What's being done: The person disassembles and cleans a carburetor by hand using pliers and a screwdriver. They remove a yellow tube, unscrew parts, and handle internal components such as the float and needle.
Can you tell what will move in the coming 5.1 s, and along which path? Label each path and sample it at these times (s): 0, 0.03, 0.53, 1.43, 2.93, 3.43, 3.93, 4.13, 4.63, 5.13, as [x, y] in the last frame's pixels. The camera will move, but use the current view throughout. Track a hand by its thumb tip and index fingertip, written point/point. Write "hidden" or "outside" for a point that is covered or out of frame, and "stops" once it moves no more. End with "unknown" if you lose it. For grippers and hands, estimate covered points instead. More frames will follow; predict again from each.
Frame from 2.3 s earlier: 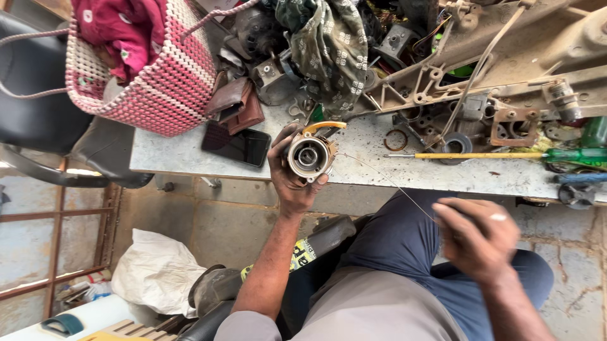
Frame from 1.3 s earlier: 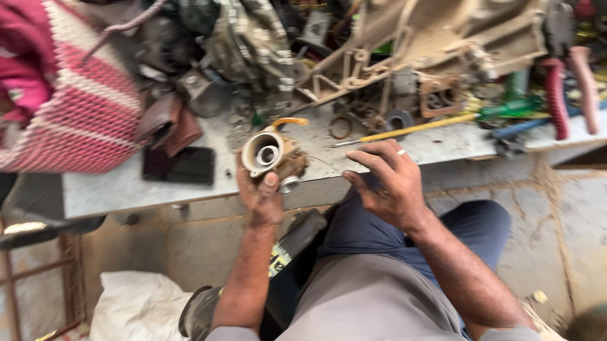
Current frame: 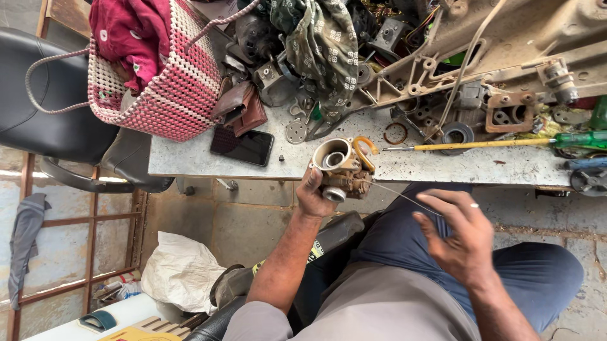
metal carburetor: [340, 169] [342, 171] [348, 185] [376, 192] [374, 207] [375, 211] [378, 211] [381, 208] [391, 209] [388, 201]
yellow tube: [363, 145] [366, 146] [377, 160] [414, 167] [411, 190] [412, 198] [412, 196] [414, 193] [422, 209] [425, 228]
thin metal wire: [398, 194] [399, 196] [394, 199] [405, 200] hidden [408, 206] [415, 199] [418, 196] [425, 188] [444, 176]
left hand: [313, 171]/[337, 146] [314, 173]/[339, 148] [325, 189]/[346, 156] [385, 228]/[377, 169] [386, 234]/[374, 191] [388, 236]/[373, 197] [394, 228]/[378, 199] [394, 232]/[377, 203] [384, 214]/[383, 221] [379, 233]/[372, 155]
right hand: [415, 215]/[422, 197] [410, 214]/[416, 196] [412, 204]/[412, 196] [413, 207]/[414, 195] [409, 213]/[416, 205] [411, 215]/[423, 203] [385, 255]/[408, 236] [377, 253]/[425, 215] [384, 237]/[422, 202] [385, 229]/[422, 207]

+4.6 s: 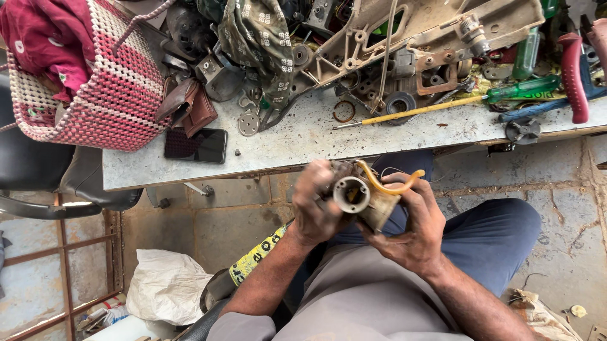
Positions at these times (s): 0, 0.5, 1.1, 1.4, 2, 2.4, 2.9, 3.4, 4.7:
metal carburetor: [360, 194] [357, 186] [307, 150] [331, 146] [343, 151] [355, 157] [355, 157] [357, 160] [356, 162]
yellow tube: [391, 189] [396, 208] [355, 158] [376, 153] [387, 144] [399, 145] [397, 150] [399, 153] [381, 167]
red-handled pliers: [580, 52] [580, 52] [580, 52] [577, 56] [492, 210] [400, 207] [407, 210] [405, 209] [392, 208]
thin metal wire: [391, 169] [408, 154] [402, 172] [409, 167] [409, 156] [421, 149] [428, 150] [433, 147] [405, 137]
left hand: [357, 199]/[351, 208] [348, 220]/[337, 142] [333, 170]/[302, 126] [353, 165]/[320, 128] [366, 193]/[321, 149] [371, 194]/[335, 156] [369, 191]/[335, 162] [368, 191]/[339, 169] [358, 194]/[351, 133]
right hand: [358, 222]/[389, 183] [360, 214]/[390, 187] [533, 119]/[576, 105] [552, 98]/[599, 53] [455, 226]/[449, 228] [389, 234]/[385, 234] [394, 239]/[387, 235] [393, 239]/[389, 240] [385, 240]/[389, 230]

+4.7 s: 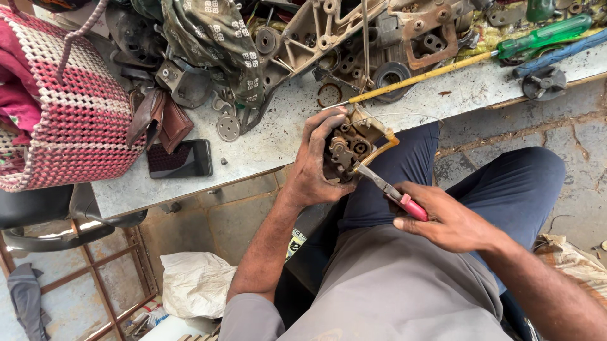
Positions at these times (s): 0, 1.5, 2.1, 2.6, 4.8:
metal carburetor: [353, 148] [339, 143] [338, 141] [336, 149] hidden
yellow tube: [381, 150] [542, 64] [482, 43] [482, 43] hidden
red-handled pliers: [394, 194] [521, 137] [560, 83] hidden outside
left hand: [360, 180]/[342, 118] [360, 169]/[331, 110] [356, 168]/[326, 113] [356, 174]/[325, 122] unknown
right hand: [395, 225]/[399, 213] [483, 165]/[486, 140] [561, 127]/[553, 101] [605, 35]/outside [545, 211]/[565, 199]

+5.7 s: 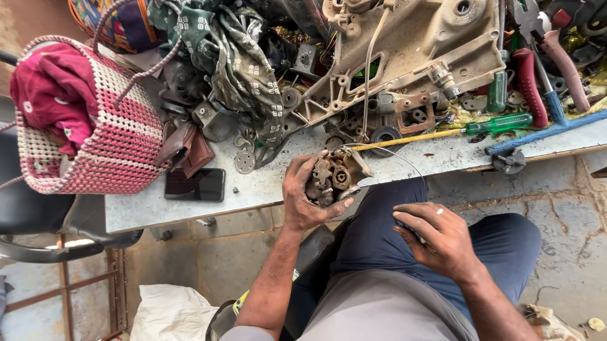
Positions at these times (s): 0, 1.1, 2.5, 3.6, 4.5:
metal carburetor: [334, 176] [342, 177] [355, 186] [355, 171] [352, 175]
thin metal wire: [398, 156] [399, 156] [375, 191] hidden [379, 163]
left hand: [352, 200]/[325, 152] [360, 205]/[331, 155] [359, 195]/[360, 189] [365, 189]/[352, 171] [369, 204]/[342, 156]
right hand: [396, 228]/[397, 214] [381, 223]/[380, 209] [382, 206]/[386, 188] [378, 185]/[385, 173] [395, 176]/[398, 168]

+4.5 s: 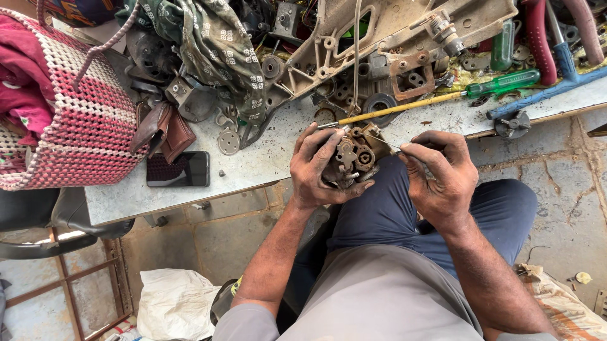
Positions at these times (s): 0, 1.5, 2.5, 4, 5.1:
metal carburetor: [354, 154] [349, 154] [322, 166] [268, 171] [267, 163]
long yellow screwdriver with green handle: [436, 99] [436, 99] [436, 99] [526, 128] hidden
thin metal wire: [384, 141] [371, 120] [337, 134] [354, 155] [365, 159]
left hand: [371, 184]/[343, 133] [357, 185]/[327, 130] [347, 183]/[311, 129] [292, 185]/[252, 154] [278, 183]/[241, 148]
right hand: [401, 154]/[405, 146] [371, 173]/[392, 136] [356, 175]/[356, 141] [524, 123]/[525, 107] unknown

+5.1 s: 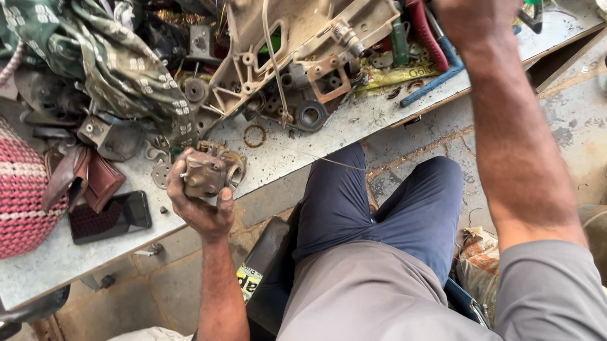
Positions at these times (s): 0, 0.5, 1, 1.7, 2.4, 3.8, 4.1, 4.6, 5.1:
metal carburetor: [212, 174] [208, 172] [203, 167] [218, 173] [232, 165] [237, 165] [240, 165] [244, 167] [245, 169]
red-handled pliers: [425, 33] [389, 29] [389, 70] [389, 151] [362, 188] [128, 238] [122, 246] [166, 255] [130, 272]
thin metal wire: [308, 154] [289, 154] [276, 154] [289, 163] [289, 160] [282, 190] [281, 192] [279, 187] [279, 195]
left hand: [228, 192]/[183, 164] [229, 188]/[181, 162] [239, 187]/[178, 157] [247, 187]/[199, 160] [269, 188]/[213, 152] [270, 196]/[211, 136] [268, 195]/[218, 137] [270, 190]/[225, 141] [269, 199]/[228, 144]

